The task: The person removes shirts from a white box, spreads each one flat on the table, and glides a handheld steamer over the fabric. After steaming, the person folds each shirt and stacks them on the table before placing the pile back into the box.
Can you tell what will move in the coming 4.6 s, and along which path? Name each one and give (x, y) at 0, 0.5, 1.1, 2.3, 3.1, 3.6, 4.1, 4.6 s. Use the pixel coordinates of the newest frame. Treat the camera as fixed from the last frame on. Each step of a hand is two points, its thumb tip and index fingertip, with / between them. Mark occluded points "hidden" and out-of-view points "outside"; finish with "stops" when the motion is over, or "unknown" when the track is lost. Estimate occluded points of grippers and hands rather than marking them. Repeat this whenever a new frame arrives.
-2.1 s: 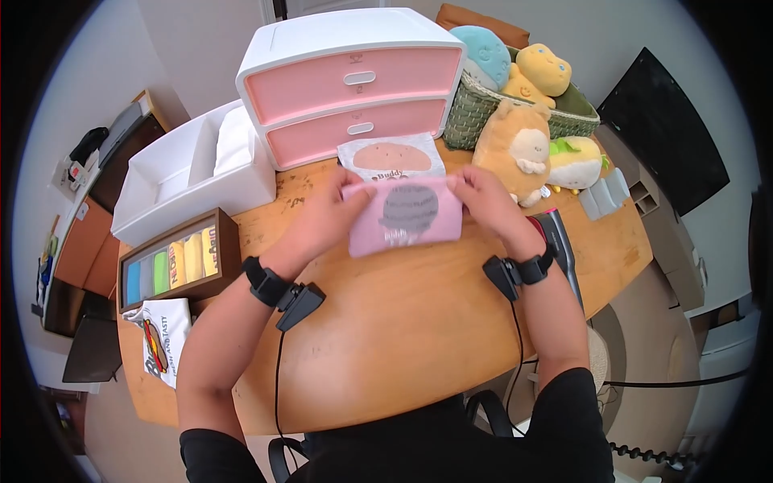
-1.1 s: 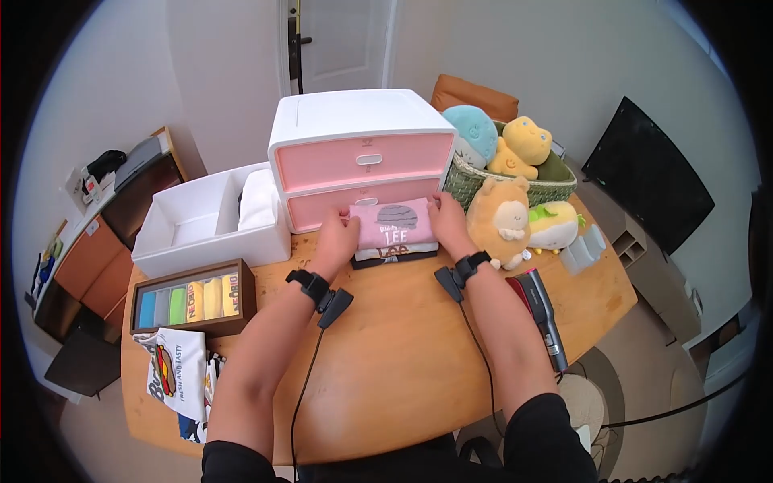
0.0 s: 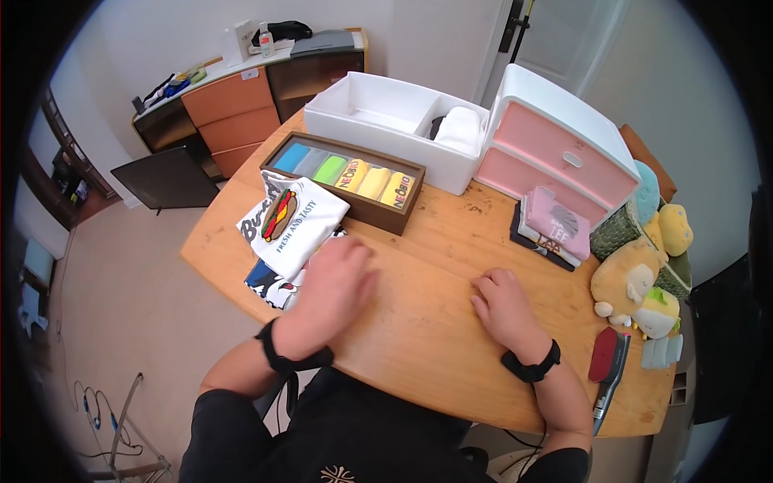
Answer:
white burger shirt with tan sleeves: (291, 222) (299, 223) (355, 252) (478, 339) (473, 325) (462, 314) (460, 317) (480, 344)
left hand: (373, 274)/(368, 257) (267, 224)/(255, 217) (404, 313)/(409, 285) (454, 421)/(471, 405) (440, 329)/(460, 305) (388, 254)/(399, 242) (378, 305)/(381, 284) (398, 325)/(394, 315)
right hand: (475, 299)/(476, 285) (410, 293)/(406, 274) (404, 264)/(398, 258) (446, 317)/(436, 312) (496, 385)/(503, 350) (501, 393)/(510, 355) (519, 370)/(519, 360) (551, 393)/(556, 381)

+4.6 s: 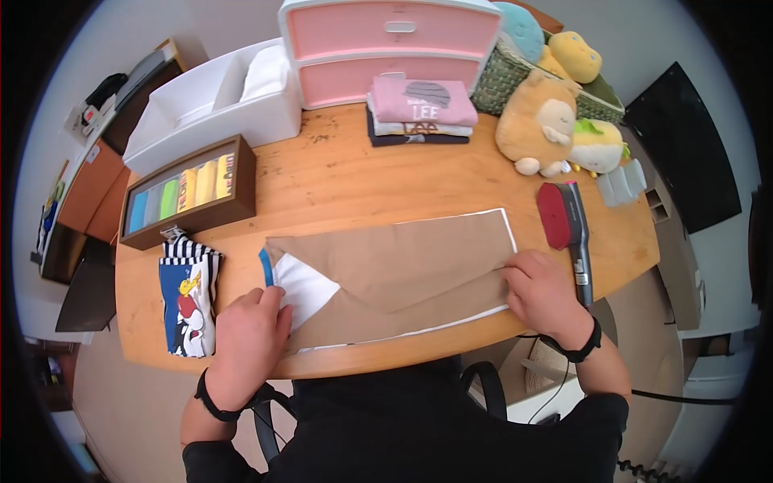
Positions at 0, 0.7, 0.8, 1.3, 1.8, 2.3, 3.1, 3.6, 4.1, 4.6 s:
white burger shirt with tan sleeves: (391, 280) (404, 275) (404, 274) (406, 258) (405, 246) (405, 269) (404, 275) (398, 280) (401, 279) (400, 274)
left hand: (291, 313)/(280, 306) (350, 305)/(356, 282) (344, 297)/(353, 279) (333, 209)/(327, 212) (329, 183)/(321, 191) (327, 248)/(328, 240) (346, 301)/(352, 287) (304, 242)/(306, 230) (303, 243)/(298, 242) (334, 320)/(336, 305)
right hand: (510, 291)/(507, 276) (508, 271)/(498, 252) (508, 267)/(497, 248) (503, 213)/(499, 203) (492, 177)/(484, 169) (517, 232)/(501, 222) (522, 252)/(508, 240) (497, 235)/(493, 216) (497, 229)/(500, 218) (508, 283)/(510, 269)

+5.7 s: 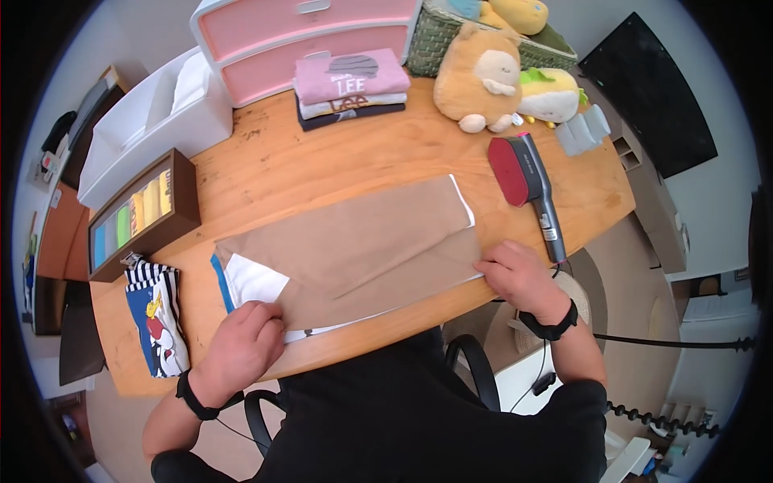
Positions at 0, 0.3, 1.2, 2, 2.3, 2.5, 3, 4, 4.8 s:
gray and pink handheld steamer: (528, 185) (528, 185) (528, 185) (528, 185) (528, 185) (528, 185) (530, 185) (362, 216) (436, 231)
left hand: (278, 336)/(281, 328) (280, 343)/(274, 333) (267, 350)/(269, 335) (338, 302)/(357, 272) (346, 308)/(368, 265) (346, 310)/(368, 268) (361, 301)/(375, 245) (260, 295)/(250, 251) (318, 322)/(324, 267)
right hand: (489, 278)/(482, 268) (491, 277)/(481, 264) (487, 278)/(478, 266) (478, 243)/(466, 226) (474, 241)/(464, 227) (479, 244)/(471, 232) (541, 227)/(547, 220) (421, 281)/(405, 219) (486, 296)/(478, 238)

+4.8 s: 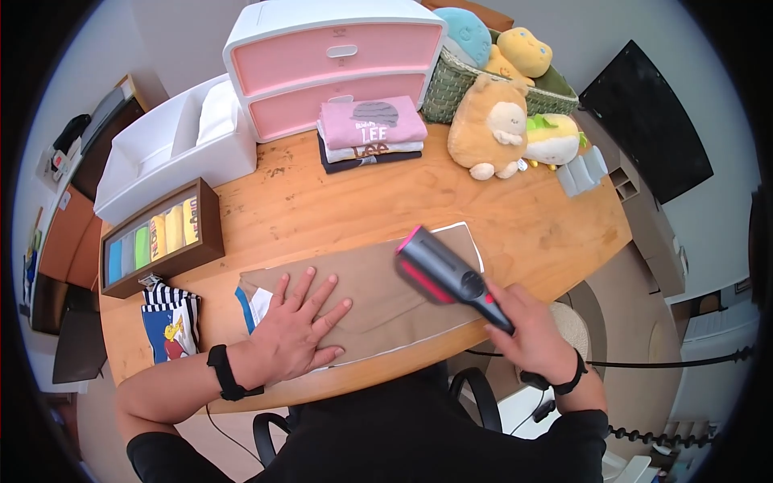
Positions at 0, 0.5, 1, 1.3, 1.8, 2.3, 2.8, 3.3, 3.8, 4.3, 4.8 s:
gray and pink handheld steamer: (449, 273) (422, 324) (495, 295) (517, 294) (422, 354) (446, 338) (494, 327) (528, 312) (470, 250) (503, 235) (342, 258)
right hand: (493, 331)/(488, 281) (488, 358)/(470, 319) (525, 344)/(530, 306) (544, 344)/(548, 307) (484, 383)/(466, 349) (499, 377)/(490, 340) (528, 367)/(530, 334) (551, 363)/(559, 325) (510, 306)/(507, 256) (533, 289)/(534, 244) (410, 299)/(378, 250)

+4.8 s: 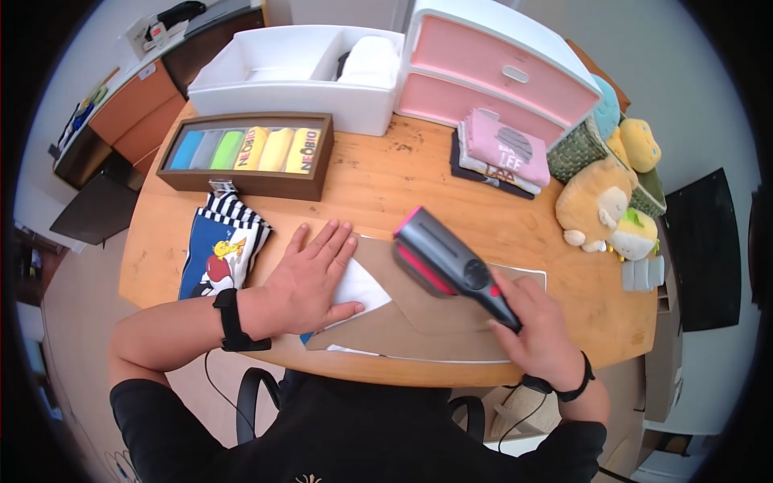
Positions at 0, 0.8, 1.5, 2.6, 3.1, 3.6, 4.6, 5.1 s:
gray and pink handheld steamer: (449, 261) (369, 245) (340, 288) (330, 334) (319, 347) (449, 304) (544, 293) (565, 316)
left hand: (356, 306)/(347, 238) (325, 310)/(321, 262) (300, 352)/(309, 340) (302, 366)/(301, 351) (302, 376)/(293, 361) (388, 347)/(399, 300) (413, 355)/(438, 301) (414, 358)/(440, 319)
right hand: (496, 324)/(495, 271) (428, 304)/(413, 248) (407, 339)/(384, 290) (411, 377)/(378, 340) (397, 384)/(366, 352) (483, 368)/(491, 324) (550, 358)/(570, 320) (562, 376)/(586, 343)

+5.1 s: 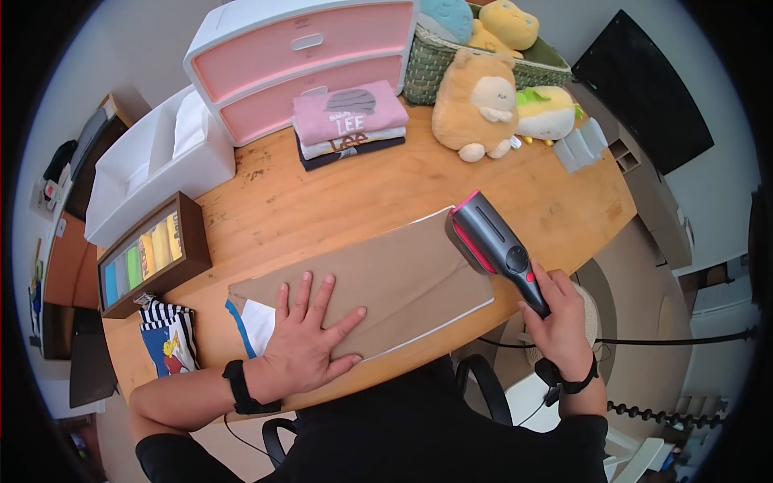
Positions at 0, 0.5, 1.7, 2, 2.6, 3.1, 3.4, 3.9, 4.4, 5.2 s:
gray and pink handheld steamer: (494, 243) (479, 274) (462, 296) (508, 255) (483, 219) (365, 246) (375, 223) (274, 254) (240, 274) (232, 333)
left hand: (356, 360)/(360, 312) (355, 359)/(358, 314) (354, 360)/(357, 313) (355, 361)/(360, 315) (356, 362)/(360, 316) (356, 362)/(360, 315) (353, 362)/(354, 310) (272, 349)/(237, 297) (265, 352)/(227, 307) (278, 393)/(267, 380)
right hand: (526, 306)/(532, 260) (520, 329)/(524, 287) (507, 351)/(507, 308) (536, 318)/(540, 273) (525, 278)/(522, 232) (435, 293)/(412, 243) (440, 276)/(420, 226) (351, 291)/(313, 246) (316, 308)/(274, 266) (310, 346)/(265, 320)

